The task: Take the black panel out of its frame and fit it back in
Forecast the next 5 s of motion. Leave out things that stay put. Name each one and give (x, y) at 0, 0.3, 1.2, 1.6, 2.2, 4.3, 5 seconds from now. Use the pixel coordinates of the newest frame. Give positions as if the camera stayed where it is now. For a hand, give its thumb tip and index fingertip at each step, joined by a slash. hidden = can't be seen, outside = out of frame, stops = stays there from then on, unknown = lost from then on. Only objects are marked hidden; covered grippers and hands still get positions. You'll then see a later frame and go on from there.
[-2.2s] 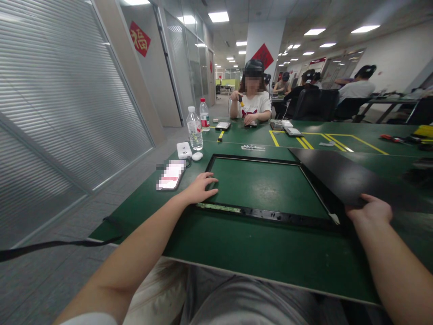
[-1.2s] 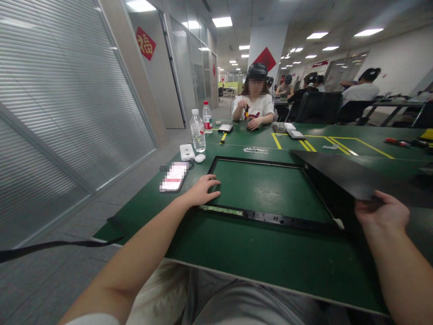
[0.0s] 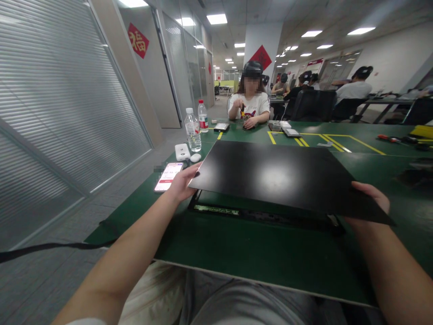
flat black panel: (274, 173) (259, 173) (248, 174) (250, 175) (253, 179) stops
left hand: (200, 168)/(210, 163) (192, 165)/(203, 157) (193, 169)/(202, 153) (196, 172)/(204, 160) (200, 174)/(207, 162) (205, 171)/(208, 164) (206, 174)/(208, 167)
right hand: (347, 186)/(343, 176) (324, 191)/(320, 183) (319, 188)/(319, 179) (320, 189)/(321, 179) (321, 189)/(322, 181) (317, 192)/(318, 187) (318, 190)/(318, 190)

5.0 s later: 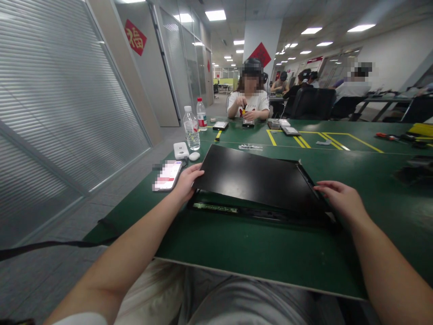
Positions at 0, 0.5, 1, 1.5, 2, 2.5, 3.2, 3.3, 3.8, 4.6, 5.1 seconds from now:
left hand: (205, 173)/(207, 166) (206, 172)/(208, 164) (207, 172)/(210, 162) (206, 171)/(209, 162) (205, 172)/(208, 164) (208, 172)/(210, 166) (209, 174)/(211, 164) (208, 174)/(211, 165) (210, 178)/(211, 170) (210, 183)/(207, 178) (211, 184)/(207, 179)

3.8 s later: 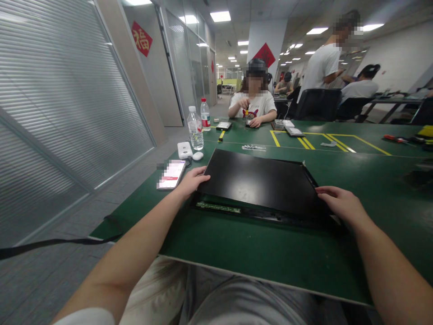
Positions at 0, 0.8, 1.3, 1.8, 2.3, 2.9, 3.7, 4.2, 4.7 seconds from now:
left hand: (213, 178)/(214, 169) (213, 183)/(210, 177) stops

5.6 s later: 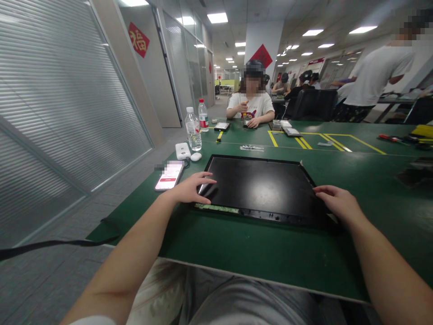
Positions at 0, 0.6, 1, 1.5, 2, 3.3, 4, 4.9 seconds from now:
left hand: (211, 204)/(216, 184) (212, 204)/(217, 190) (213, 203)/(216, 193) (213, 188)/(213, 182) (204, 184)/(210, 179) (203, 180)/(211, 178) (205, 175)/(202, 166) (209, 175)/(209, 168)

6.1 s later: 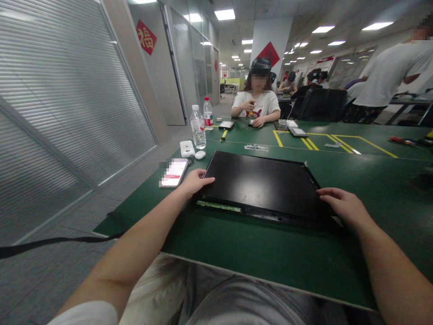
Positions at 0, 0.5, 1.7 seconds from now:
flat black panel: (258, 181) (258, 180) (265, 174)
left hand: (220, 181)/(212, 176) (220, 182)/(209, 175) (218, 175)/(210, 162)
right hand: (320, 196)/(317, 195) (318, 196)/(317, 194) (324, 190)/(326, 190)

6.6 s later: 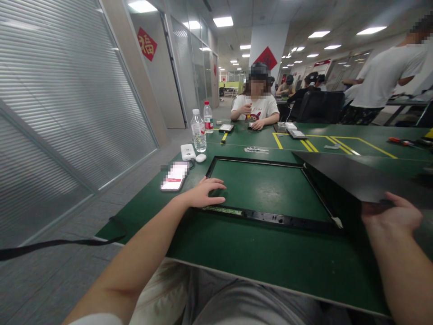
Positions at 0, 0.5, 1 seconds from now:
flat black panel: (359, 178) (332, 169) (309, 175)
left hand: (226, 201)/(227, 192) (222, 186)/(223, 182) (213, 165)/(217, 169)
right hand: (381, 194)/(390, 194) (381, 190)/(390, 187) (372, 191)/(375, 185)

